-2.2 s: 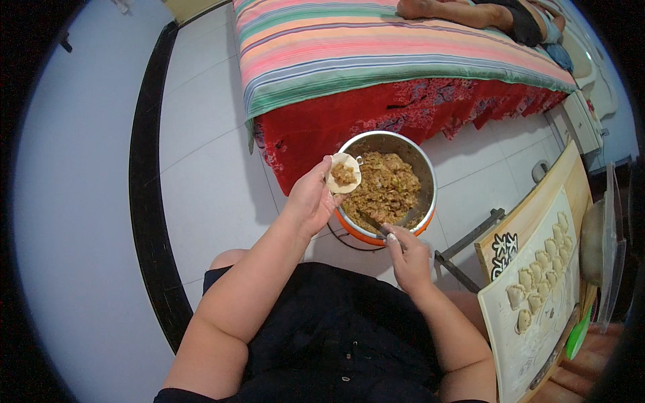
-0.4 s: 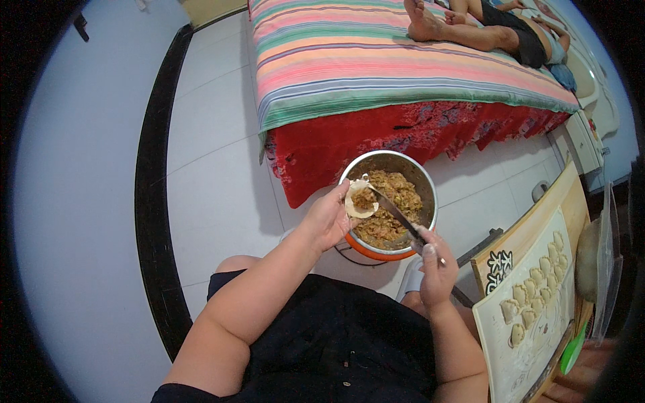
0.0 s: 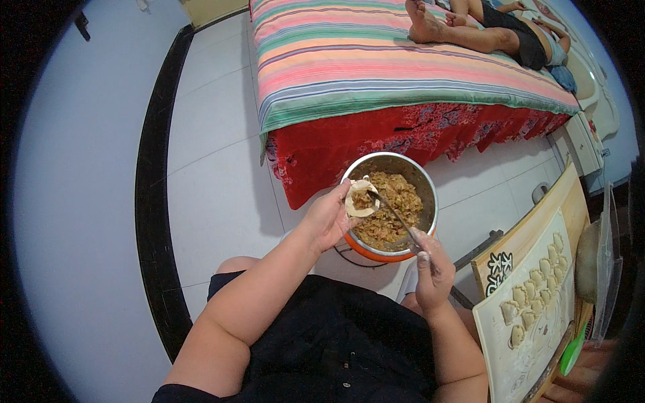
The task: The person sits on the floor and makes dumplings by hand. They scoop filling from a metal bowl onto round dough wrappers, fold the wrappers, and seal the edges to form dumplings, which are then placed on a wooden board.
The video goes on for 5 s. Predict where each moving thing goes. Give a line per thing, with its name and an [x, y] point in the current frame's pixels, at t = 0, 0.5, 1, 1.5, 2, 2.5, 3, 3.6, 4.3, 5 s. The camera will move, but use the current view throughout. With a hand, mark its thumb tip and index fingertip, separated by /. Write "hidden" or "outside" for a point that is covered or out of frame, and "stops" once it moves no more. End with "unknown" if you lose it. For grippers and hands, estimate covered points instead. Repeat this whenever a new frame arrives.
flat metal filling spatula: [401, 221] [399, 227] [407, 217] [410, 215] [405, 219] [397, 221] [406, 215] [403, 217] [398, 225] [390, 233]
right hand: [418, 251]/[415, 236] [409, 255]/[407, 239] [419, 253]/[418, 237] [420, 254]/[420, 239] [432, 249]/[424, 234] [425, 242]/[414, 228] [439, 233]/[424, 223] [412, 250]/[411, 232] [424, 253]/[418, 237] [410, 258]/[407, 246]

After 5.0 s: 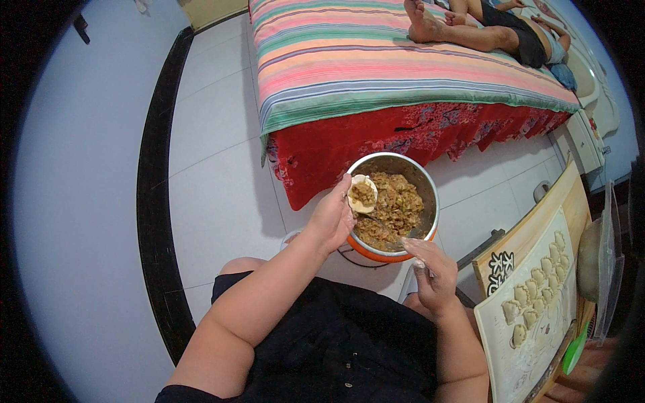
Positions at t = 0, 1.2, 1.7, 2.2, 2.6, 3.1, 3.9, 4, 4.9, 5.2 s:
dough wrapper with filling (dumpling): [362, 193] [373, 207] [371, 207] [363, 200] [382, 224] [396, 227] [401, 233] [401, 233] [393, 227] [393, 228]
flat metal filling spatula: [391, 234] [409, 222] [409, 225] [398, 234] [401, 243] [407, 257] stops
left hand: [345, 174]/[369, 179] [358, 179]/[384, 190] [357, 181]/[382, 194] [345, 176]/[369, 185] [369, 197]/[388, 205] [392, 218]/[404, 218] [403, 247]/[410, 220] [401, 246]/[406, 218] [391, 237]/[397, 214] [391, 237]/[397, 215]
right hand: [411, 259]/[408, 246] [453, 230]/[438, 223] [452, 227]/[438, 221] [406, 250]/[398, 235] [402, 251]/[398, 238] [408, 245]/[410, 236] [412, 239]/[415, 230] [413, 239]/[419, 226] [410, 238]/[410, 229] [411, 239]/[413, 228]

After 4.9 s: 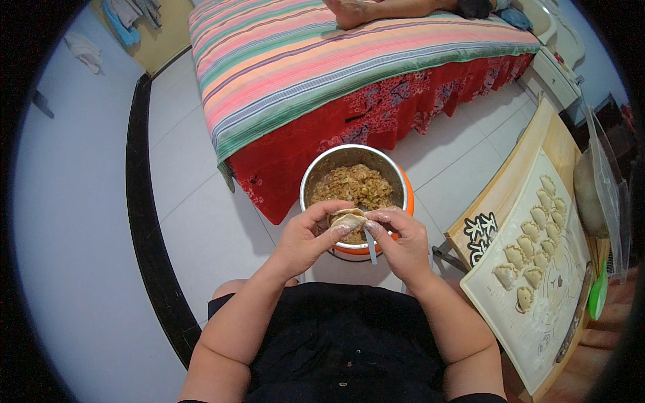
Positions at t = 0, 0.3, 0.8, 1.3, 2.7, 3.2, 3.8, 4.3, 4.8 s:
left hand: [347, 230]/[350, 205] [347, 231]/[350, 207] [348, 231]/[351, 208] [346, 227]/[350, 205] [349, 239]/[351, 221] [351, 242]/[354, 225] [358, 236]/[360, 205] [358, 240]/[360, 210] [362, 243]/[366, 212]
right hand: [370, 227]/[368, 217] [372, 227]/[371, 215] [372, 227]/[370, 214] [375, 224]/[373, 213] [372, 230]/[373, 222] [374, 234]/[371, 222] [376, 228]/[381, 213] [375, 233]/[371, 221] [378, 236]/[376, 224]

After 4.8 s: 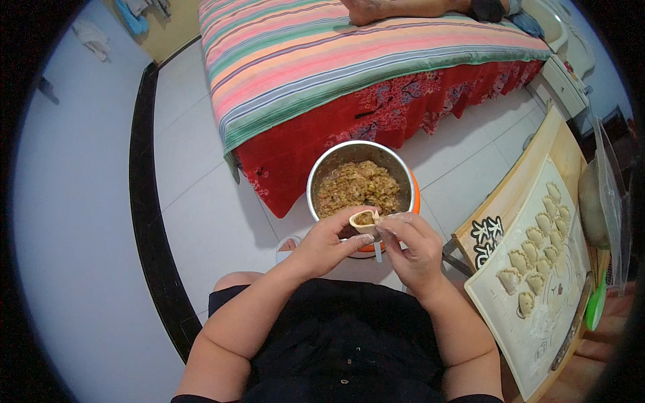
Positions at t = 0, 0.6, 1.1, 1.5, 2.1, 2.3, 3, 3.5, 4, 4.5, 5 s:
dough wrapper with filling (dumpling): [365, 222] [368, 223] [368, 226] [367, 224] [370, 227] [368, 228] [373, 228] [369, 232] [373, 233] [372, 241] [367, 227]
left hand: [369, 240]/[374, 210] [369, 238]/[376, 202] [370, 242]/[376, 208] [369, 238]/[376, 205] [369, 242]/[377, 206] [369, 241]/[377, 205] [374, 238]/[382, 213] [371, 240]/[379, 215] [373, 236]/[383, 222] [372, 235]/[383, 226] [364, 218]/[375, 205]
right hand: [385, 234]/[385, 222] [380, 235]/[382, 212] [384, 232]/[382, 222] [385, 231]/[385, 214] [380, 236]/[377, 222] [380, 237]/[377, 226] [385, 236]/[387, 222] [379, 239]/[377, 227] [384, 233]/[385, 220] [378, 227]/[379, 210] [381, 219]/[383, 194]

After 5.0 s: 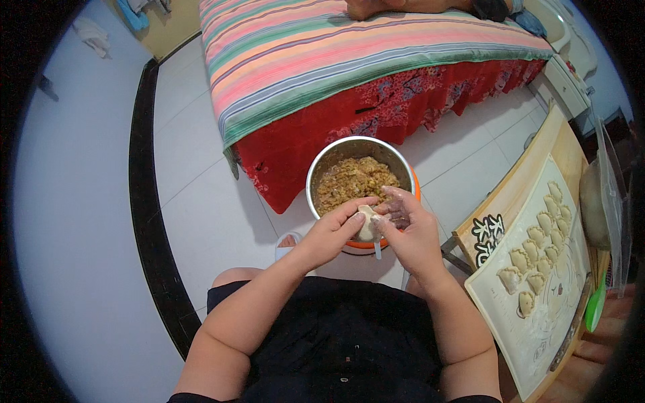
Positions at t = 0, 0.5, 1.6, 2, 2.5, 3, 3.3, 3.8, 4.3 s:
left hand: [363, 214]/[375, 201] [364, 213]/[376, 205] [367, 221]/[376, 204] [365, 217]/[373, 198] [365, 218]/[369, 196] [366, 219]/[370, 195] [372, 226]/[377, 200] [367, 220]/[374, 200] [330, 185]/[365, 183]
right hand: [381, 216]/[383, 190] [377, 221]/[379, 194] [383, 221]/[381, 192] [383, 219]/[388, 187] [383, 218]/[390, 186] [384, 217]/[392, 190] [384, 218]/[390, 192] [383, 222]/[387, 196] [365, 244]/[381, 196]

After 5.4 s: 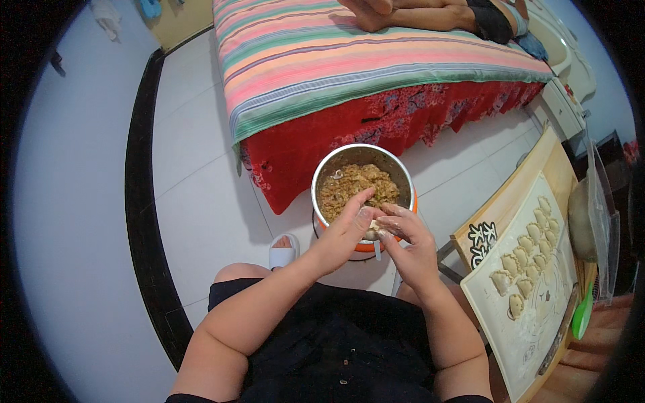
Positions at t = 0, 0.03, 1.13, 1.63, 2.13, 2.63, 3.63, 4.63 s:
dough wrapper with filling (dumpling): [372, 229] [372, 229] [494, 297] [504, 312] [507, 320] stops
round flat dough wrapper: hidden hidden [540, 313] [540, 313] [540, 313] [540, 313] [532, 305] [393, 218]
left hand: [366, 205]/[372, 190] [367, 206]/[373, 190] [487, 311]/[503, 276] [485, 315]/[523, 286] [492, 307]/[522, 288] [495, 292]/[509, 286] [509, 295]/[522, 284] [383, 212]/[394, 211]
right hand: [382, 236]/[382, 220] [383, 235]/[382, 221] [479, 354]/[504, 327] [500, 361]/[517, 346] [510, 351]/[524, 336] [514, 320]/[523, 305] [530, 313]/[540, 303] [406, 212]/[396, 210]

